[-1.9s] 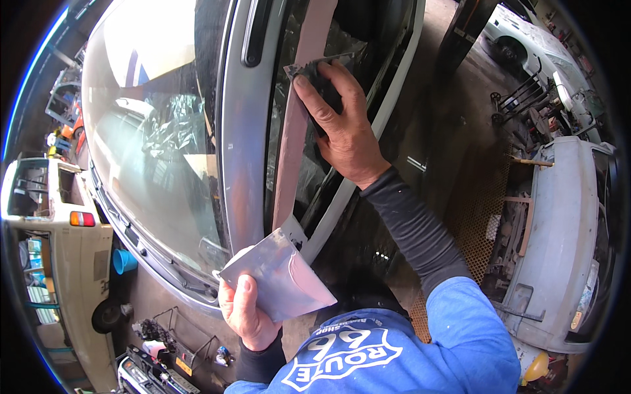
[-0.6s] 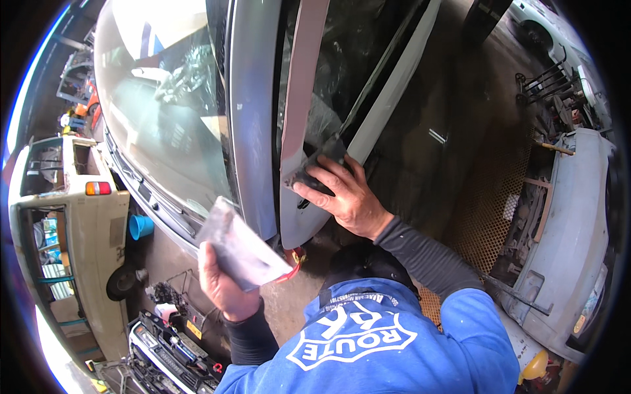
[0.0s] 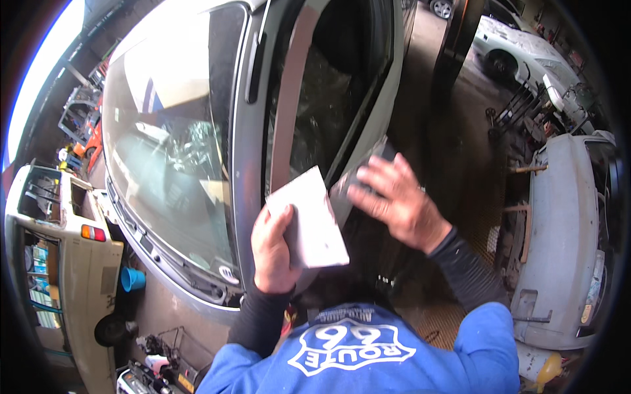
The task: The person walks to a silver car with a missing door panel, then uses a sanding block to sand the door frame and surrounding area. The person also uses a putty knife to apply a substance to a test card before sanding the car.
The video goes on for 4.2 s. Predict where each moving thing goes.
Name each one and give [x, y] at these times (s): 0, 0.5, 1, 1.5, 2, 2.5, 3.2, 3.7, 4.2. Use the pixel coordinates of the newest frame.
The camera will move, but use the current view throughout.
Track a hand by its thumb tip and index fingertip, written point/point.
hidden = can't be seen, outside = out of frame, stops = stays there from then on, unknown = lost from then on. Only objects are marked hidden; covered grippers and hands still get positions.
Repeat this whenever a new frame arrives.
shiny silver metal putty spreader: [309, 221] [280, 155] [259, 206] [256, 214] [247, 229] [234, 253] [225, 278] [219, 293] [280, 282]
dark mottled putty spreader: [365, 171] [356, 160] [327, 24] [324, 22] [314, 46] [304, 97] [294, 170] [294, 218] [307, 245]
left hand: [286, 206]/[294, 192] [250, 154]/[245, 133] [227, 201]/[229, 195] [226, 213]/[228, 202] [216, 228]/[219, 217] [202, 255]/[204, 243] [193, 279]/[194, 266] [187, 288]/[197, 270] [257, 273]/[271, 259]
right hand: [376, 205]/[348, 194] [369, 180]/[337, 166] [340, 43]/[318, 8] [336, 37]/[315, 3] [318, 59]/[302, 17] [303, 119]/[280, 89] [290, 189]/[271, 176] [286, 239]/[272, 231] [328, 272]/[300, 265]

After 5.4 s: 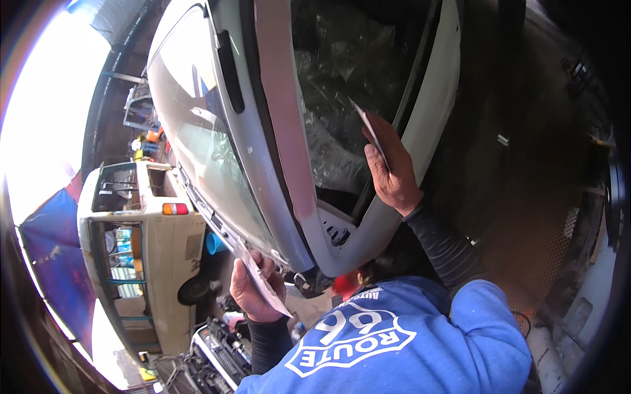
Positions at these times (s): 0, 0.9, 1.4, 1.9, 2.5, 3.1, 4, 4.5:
shiny silver metal putty spreader: [262, 283] [271, 297] [270, 297] [268, 292] [261, 284] [259, 268] [263, 254] [393, 144]
dark mottled putty spreader: [371, 134] [325, 245] [324, 238] [323, 222] [321, 167] [319, 85] outside [455, 139]
left hand: [233, 264]/[244, 245] [250, 283]/[256, 266] [250, 283]/[257, 267] [247, 277]/[253, 261] [238, 269]/[242, 251] [232, 254]/[245, 249] [232, 242]/[248, 227] [357, 134]/[384, 118]
right hand: [367, 151]/[365, 116] [328, 247]/[321, 228] [324, 244]/[319, 220] [321, 233]/[316, 200] [313, 186]/[310, 140] [316, 103]/[306, 60] [323, 13]/outside [487, 136]/[458, 110]

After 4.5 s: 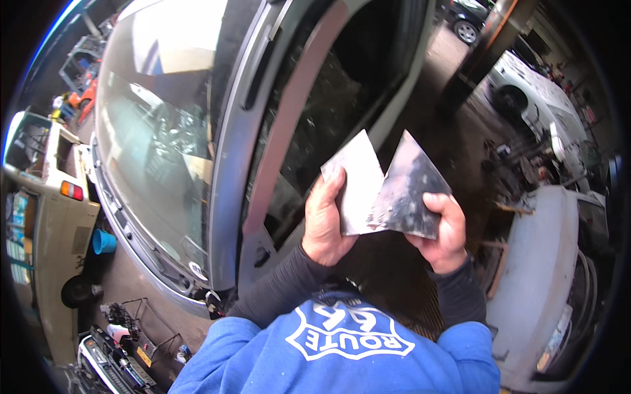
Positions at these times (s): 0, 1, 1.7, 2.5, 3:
shiny silver metal putty spreader: [356, 183] [383, 230] [418, 268] [421, 243] [407, 234]
dark mottled putty spreader: [409, 189] [412, 267] [453, 285] [462, 279] [464, 282]
left hand: [330, 167]/[352, 161] [377, 213]/[388, 208] [409, 244]/[425, 229] [418, 226]/[420, 208] [400, 215]/[404, 209]
right hand: [434, 192]/[415, 171] [427, 286]/[408, 271] [438, 300]/[437, 293] [476, 281]/[476, 270] [454, 301]/[486, 286]

